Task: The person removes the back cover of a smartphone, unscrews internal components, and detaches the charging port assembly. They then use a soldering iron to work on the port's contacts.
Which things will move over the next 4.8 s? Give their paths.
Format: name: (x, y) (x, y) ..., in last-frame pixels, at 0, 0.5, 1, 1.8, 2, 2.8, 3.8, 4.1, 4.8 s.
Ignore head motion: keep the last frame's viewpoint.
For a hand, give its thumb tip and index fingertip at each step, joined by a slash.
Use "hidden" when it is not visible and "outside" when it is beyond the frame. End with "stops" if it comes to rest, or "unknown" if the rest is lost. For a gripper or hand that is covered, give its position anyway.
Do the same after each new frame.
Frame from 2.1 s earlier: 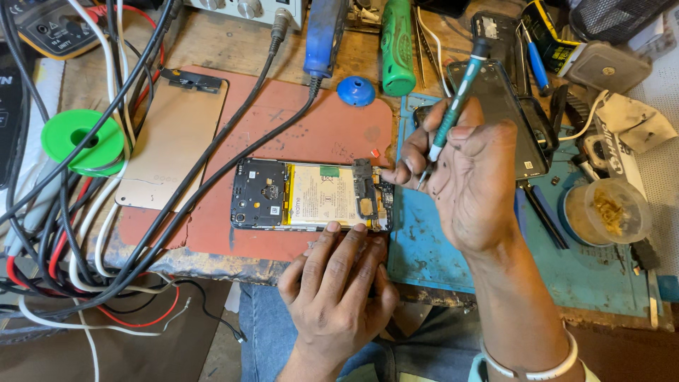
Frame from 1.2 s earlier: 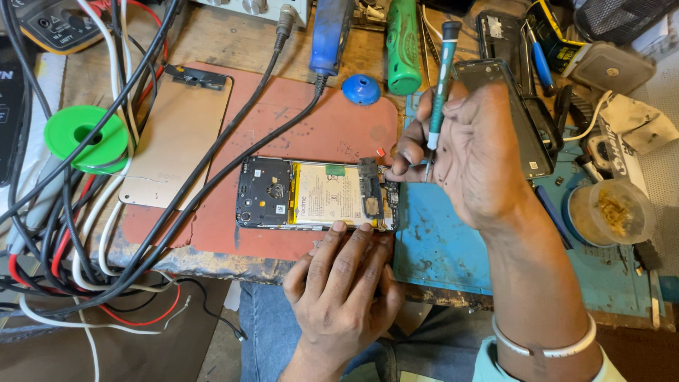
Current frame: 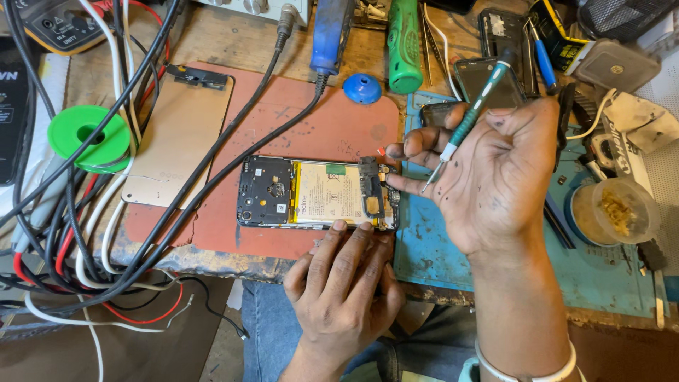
green precision screwdriver: (469, 120) (477, 152) (431, 173) (441, 188) (448, 184) (454, 156) (489, 197) (494, 200) (551, 235)
opened smartphone with exposed battery: (318, 193) (318, 193) (318, 193) (318, 193) (318, 193) (318, 193) (318, 146) (318, 142) (323, 143)
small charging port circuit board: (392, 195) (392, 195) (390, 185) (389, 180) (393, 182) (413, 159) (435, 163) (429, 164) (414, 235)
left hand: (382, 266)/(384, 236) (380, 266)/(382, 235) (383, 268)/(379, 238) (383, 265)/(379, 237) (382, 266)/(382, 236) (381, 264)/(381, 235) (397, 218)/(365, 181) (400, 202)/(377, 171) (393, 256)/(391, 215)
right hand: (517, 103)/(456, 118) (420, 176)/(453, 172) (385, 198)/(428, 191) (391, 194)/(429, 194) (404, 184)/(440, 186) (415, 174)/(450, 171) (432, 182)/(469, 190) (429, 182)/(472, 196) (456, 247)/(503, 244)

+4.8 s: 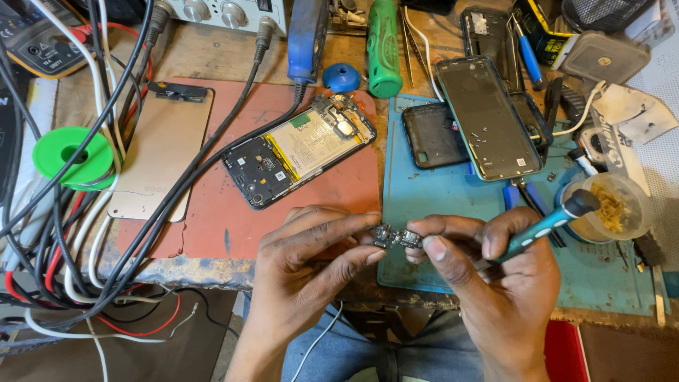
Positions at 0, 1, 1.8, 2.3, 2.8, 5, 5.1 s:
green precision screwdriver: (534, 231) (549, 271) (568, 313) (557, 306) (493, 326) (477, 238) (454, 220)
small charging port circuit board: (396, 237) (396, 257) (395, 278) (393, 281) (360, 268) hidden (381, 301)
left hand: (376, 259)/(372, 217) (367, 272)/(373, 259) (381, 299)/(368, 265) (376, 304)/(367, 270) (366, 268)/(362, 252) unknown
right hand: (440, 247)/(487, 242) (438, 275)/(496, 268) (444, 300)/(509, 287) (438, 300)/(501, 287) (397, 307)/(448, 304) (467, 258)/(477, 233) (456, 246)/(470, 217)

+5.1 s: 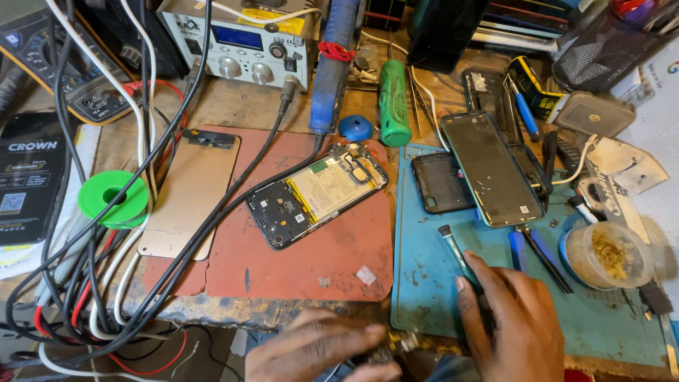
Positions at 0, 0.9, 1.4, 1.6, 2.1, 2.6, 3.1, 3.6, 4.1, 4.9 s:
small charging port circuit board: (397, 346) (402, 327) (404, 322) (403, 321) (406, 325) (401, 348) (390, 359) (385, 356) stops
left hand: (391, 371)/(382, 331) (386, 347)/(380, 308) (388, 340)/(379, 300) (387, 339)/(380, 300) (388, 343)/(382, 307) (338, 317)/(334, 285) (319, 333)/(337, 303) (321, 351)/(338, 330) (354, 362)/(375, 330) (362, 364)/(372, 335)
right hand: (465, 289)/(478, 261) (412, 344)/(414, 316) (412, 342)/(415, 309) (413, 341)/(417, 308) (416, 343)/(419, 311) (407, 361)/(415, 342) (387, 372)/(396, 354) (386, 373)/(397, 351) (388, 372)/(401, 348) (386, 366)/(399, 345)

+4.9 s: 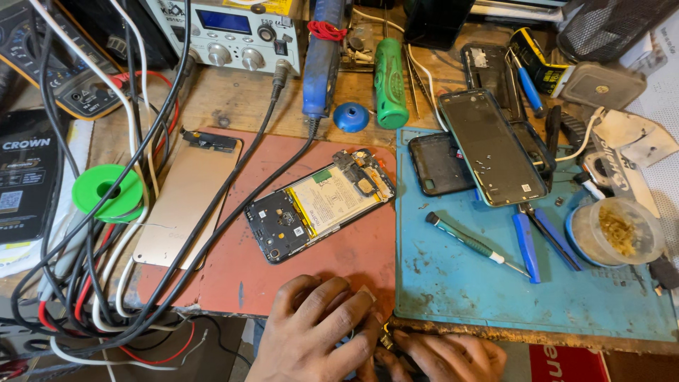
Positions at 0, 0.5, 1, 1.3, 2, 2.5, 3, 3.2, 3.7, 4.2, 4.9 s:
round plastic tub of yellow flux: (614, 231) (614, 231) (617, 231) (619, 229) (401, 276) (375, 287) stops
curved metal tweezers: (513, 80) (513, 80) (513, 80) (513, 80) (513, 80) (513, 80) (513, 80) (513, 80) (514, 78) (509, 67) (586, 30)
left hand: (365, 349)/(374, 320) (363, 342)/(370, 321) (373, 353)/(364, 320) (352, 362)/(344, 366) (374, 352)/(371, 350) (357, 351)/(359, 349) (297, 350)/(299, 349) (293, 353)/(298, 347) (301, 373)/(295, 363) (222, 368)/(229, 354) outside
right hand: (391, 350)/(403, 329) (398, 355)/(418, 330) (582, 249)/outside (587, 241)/outside (403, 327)/(450, 210) (392, 337)/(417, 220) (654, 231)/(674, 219) outside (517, 84)/(527, 74) (510, 91)/(520, 79) (624, 46)/(618, 28)

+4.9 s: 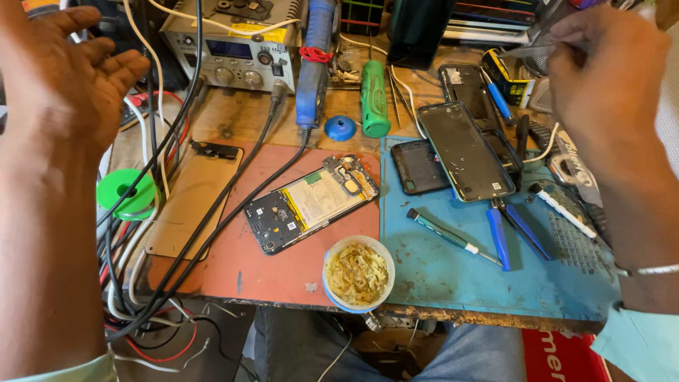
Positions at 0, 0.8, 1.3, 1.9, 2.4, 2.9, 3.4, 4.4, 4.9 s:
curved metal tweezers: (539, 51) (586, 268) (581, 297) (557, 316) (545, 275) (439, 267) (409, 262) (415, 262) (408, 263)
left hand: outside outside outside outside (290, 254)/(244, 162) (369, 319)/(322, 209) (372, 317)/(326, 208) (372, 317)/(329, 212) (371, 318)/(331, 213)
right hand: (575, 63)/(568, 49) (635, 278)/(635, 283) (615, 296)/(616, 294) (604, 305)/(597, 294) (586, 322)/(568, 299) (472, 285)/(471, 256) (437, 292)/(434, 263) (443, 290)/(442, 261) (437, 298)/(433, 264)

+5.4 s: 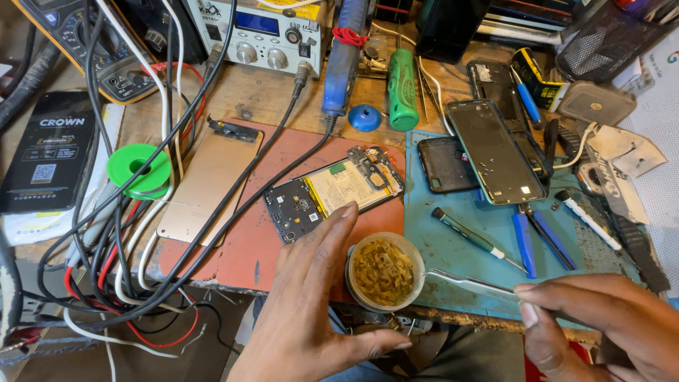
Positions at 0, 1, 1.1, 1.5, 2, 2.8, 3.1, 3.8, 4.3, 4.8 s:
curved metal tweezers: (490, 290) (567, 321) (567, 325) (515, 345) (473, 337) (436, 336) stops
hot air gun with black hose: hidden hidden hidden hidden (229, 365) (357, 320) stops
left hand: (400, 341)/(344, 205) outside outside (30, 60)/(11, 63) (222, 339)/(229, 325) (359, 308)/(345, 288) (360, 307)/(349, 290) stops
right hand: (529, 322)/(536, 293) (579, 316)/(537, 322) (580, 324)/(540, 339) (545, 361)/(528, 329) (498, 346)/(491, 330) (458, 340)/(461, 330) (456, 344)/(459, 331) (456, 352)/(463, 340) stops

